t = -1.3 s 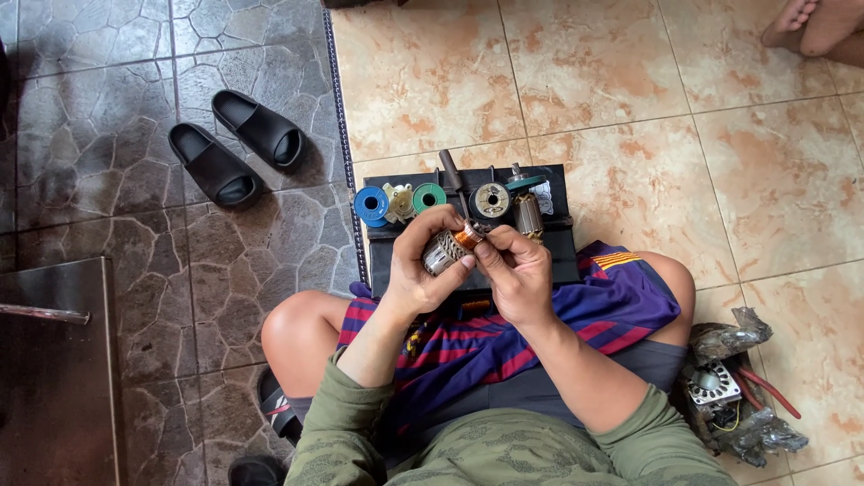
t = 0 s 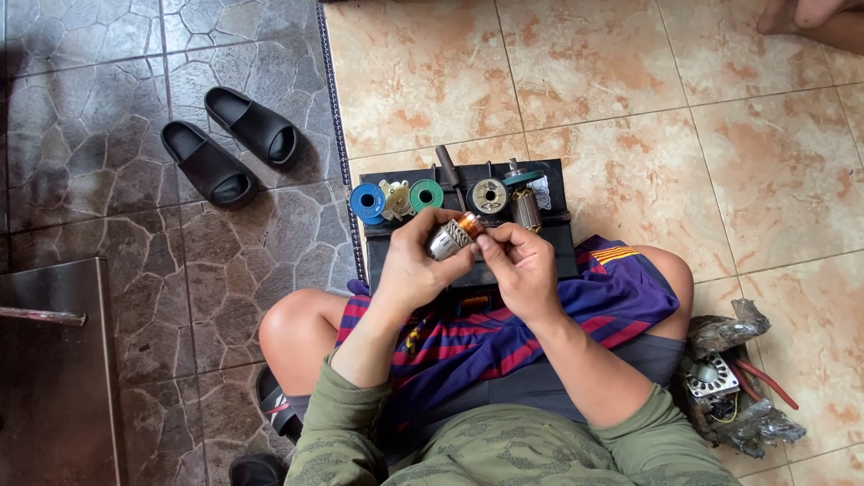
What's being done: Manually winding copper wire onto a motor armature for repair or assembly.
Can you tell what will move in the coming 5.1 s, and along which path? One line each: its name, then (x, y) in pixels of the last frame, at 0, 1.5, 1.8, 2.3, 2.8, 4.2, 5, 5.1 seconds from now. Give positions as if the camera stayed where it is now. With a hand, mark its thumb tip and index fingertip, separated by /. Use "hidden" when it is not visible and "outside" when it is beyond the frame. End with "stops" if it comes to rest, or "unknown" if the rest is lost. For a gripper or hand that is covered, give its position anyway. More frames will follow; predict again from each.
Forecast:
motor armature with copper winding: (454, 236) (460, 241) (457, 242) (459, 259) (459, 261) (454, 256) stops
left hand: (479, 253)/(463, 221) (468, 259)/(466, 223) (473, 258)/(465, 229) (466, 279)/(467, 250) (465, 283)/(469, 253) (461, 277)/(460, 247) stops
right hand: (479, 235)/(477, 243) (489, 256)/(488, 260) (491, 275)/(489, 281) (489, 237)/(483, 249) (487, 235)/(483, 244) (478, 231)/(476, 240) (488, 242)/(486, 251) (485, 240)/(483, 249)

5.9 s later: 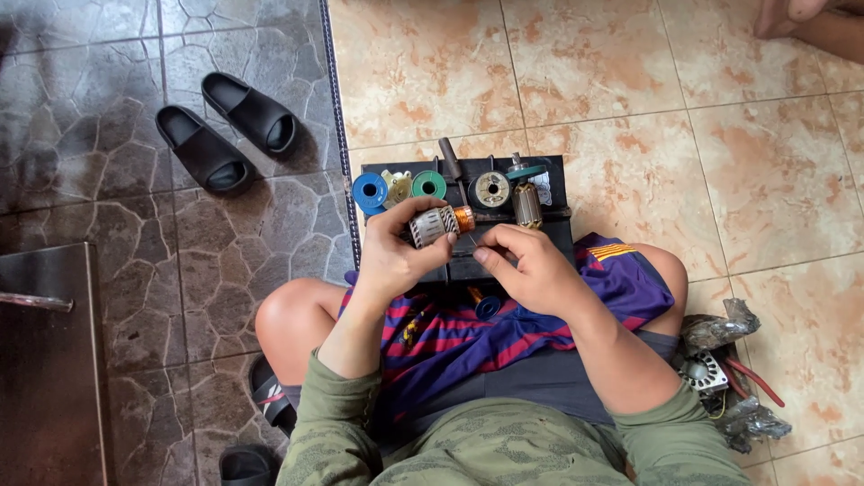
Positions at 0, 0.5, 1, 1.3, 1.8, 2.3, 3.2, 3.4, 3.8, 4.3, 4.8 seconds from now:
motor armature with copper winding: (440, 224) (447, 239) (448, 245) (449, 247) (451, 243) (456, 257) (462, 251) (465, 263) (482, 278) (480, 290) (492, 308)
thin copper wire strand: (473, 242) hidden hidden hidden hidden hidden (518, 291) (519, 305) (524, 286) hidden hidden
left hand: (453, 241)/(446, 211) (455, 252)/(451, 230) (452, 258)/(451, 240) (460, 269)/(462, 240) (478, 258)/(468, 229) (473, 276)/(472, 246) (488, 257)/(486, 234) (487, 266)/(486, 247) (511, 295)/(504, 264) (509, 312)/(502, 277) (517, 323)/(511, 292)
right hand: (477, 253)/(479, 260) (489, 244)/(490, 252) (476, 240)/(483, 245) (474, 240)/(482, 242) (466, 240)/(475, 239) (471, 239)/(477, 245) (529, 311)/(512, 313) (531, 324)/(520, 323) (536, 297)/(528, 300) (517, 292)/(512, 308) (522, 270)/(513, 280)

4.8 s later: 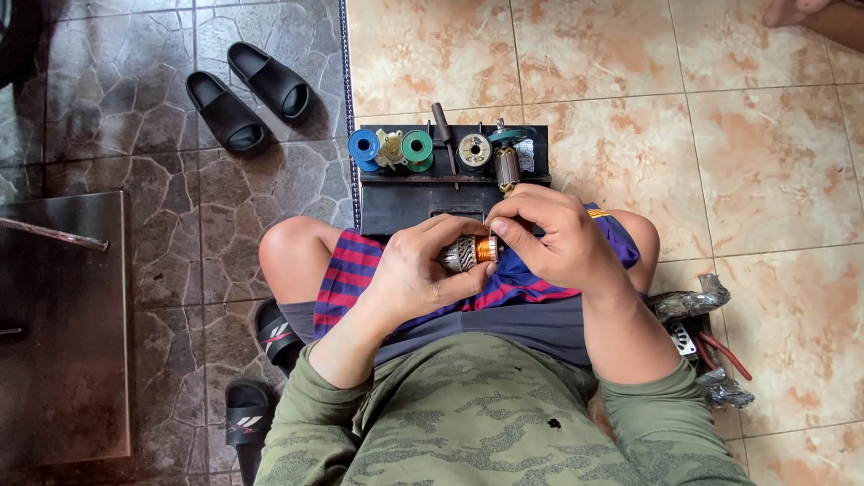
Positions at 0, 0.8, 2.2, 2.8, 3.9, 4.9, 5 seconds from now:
motor armature with copper winding: (467, 252) (458, 248) (462, 245) (462, 251) (452, 247) (437, 232) (435, 229)
left hand: (490, 268)/(486, 238) (481, 266)/(471, 232) (489, 268)/(484, 232) (488, 267)/(486, 231) (475, 274)/(471, 226) (458, 266)/(437, 211) (452, 261)/(433, 214)
right hand: (496, 216)/(489, 228) (488, 221)/(483, 229) (492, 227)/(483, 228) (481, 224)/(476, 225) (484, 257)/(481, 263) (468, 260)/(465, 265) (472, 268)/(470, 272)

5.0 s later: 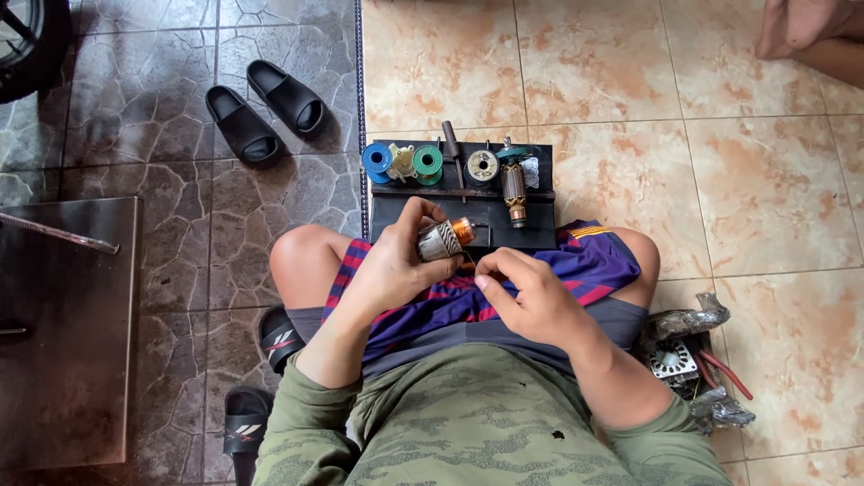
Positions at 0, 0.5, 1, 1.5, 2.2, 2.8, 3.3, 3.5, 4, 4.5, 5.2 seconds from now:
motor armature with copper winding: (444, 239) (455, 256) (454, 264) (442, 247) (451, 257) (443, 253) (432, 246) (431, 246) (440, 259) (448, 269) (448, 273)
thin copper wire strand: (470, 259) (472, 260) (474, 260) (477, 261) (482, 257) (486, 253) (483, 258) (482, 256) (497, 249) (496, 261) (495, 279)
left hand: (460, 270)/(442, 225) (466, 288)/(459, 240) (467, 295)/(459, 248) (458, 277)/(443, 239) (467, 287)/(460, 257) (453, 270)/(449, 251) (439, 262)/(444, 245) (442, 262)/(446, 244) (462, 272)/(456, 262) (470, 282)/(462, 268) (469, 292)/(463, 274)
right hand: (480, 276)/(477, 280) (480, 244)/(477, 248) (480, 230)/(474, 233) (491, 261)/(488, 271) (478, 241)/(474, 249) (502, 246)/(494, 250) (524, 277)/(518, 284) (522, 280)/(517, 285) (531, 255)/(532, 264) (463, 291)/(454, 247) (499, 292)/(498, 215)

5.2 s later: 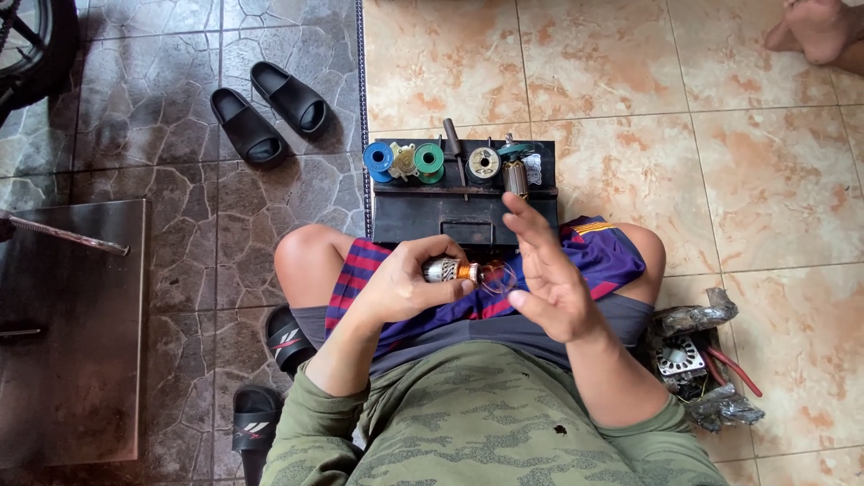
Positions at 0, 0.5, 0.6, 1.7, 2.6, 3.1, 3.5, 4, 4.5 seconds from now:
motor armature with copper winding: (450, 271) (449, 271) (453, 276) (442, 253) (454, 273) (440, 252) (450, 273) (457, 280) (443, 254)
thin copper wire strand: (497, 277) (477, 255) (473, 254) hidden hidden (470, 264) hidden hidden hidden
left hand: (470, 290)/(465, 272) (470, 294)/(460, 272) (473, 299)/(463, 276) (460, 265)/(452, 252) (466, 290)/(461, 273) (455, 268)/(447, 250) (461, 291)/(463, 272) (472, 300)/(467, 280) (456, 268)/(453, 255)
right hand: (501, 290)/(499, 213) (484, 258)/(475, 260) (479, 257)/(472, 260) (473, 273)/(477, 285) (480, 256)/(482, 266) (474, 286)/(475, 288) (475, 250)/(472, 260) (481, 263)/(478, 273) (480, 284)/(481, 291)

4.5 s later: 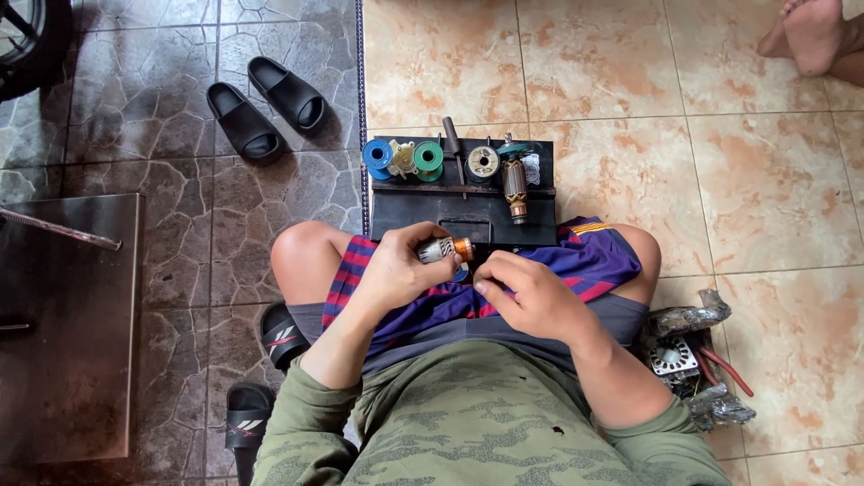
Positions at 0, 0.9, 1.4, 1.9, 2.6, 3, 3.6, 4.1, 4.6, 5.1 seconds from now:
motor armature with copper winding: (443, 251) (438, 247) (450, 268) (462, 266) (447, 258) stops
left hand: (456, 264)/(452, 252) (457, 259)/(449, 251) (463, 269)/(460, 269) (465, 251)/(476, 239) (439, 232)/(461, 234) (437, 234)/(462, 241) (437, 233)/(463, 249) (439, 234)/(460, 245) (445, 233)/(464, 245) (446, 232)/(461, 240)
right hand: (480, 281)/(481, 288) (477, 276)/(475, 281) (472, 253)/(474, 257) (476, 257)/(474, 260) (476, 278)/(471, 277) (472, 273)/(470, 272) (472, 280)/(472, 277) (471, 278)/(469, 273) (471, 272)/(472, 271) (472, 269)/(472, 268)

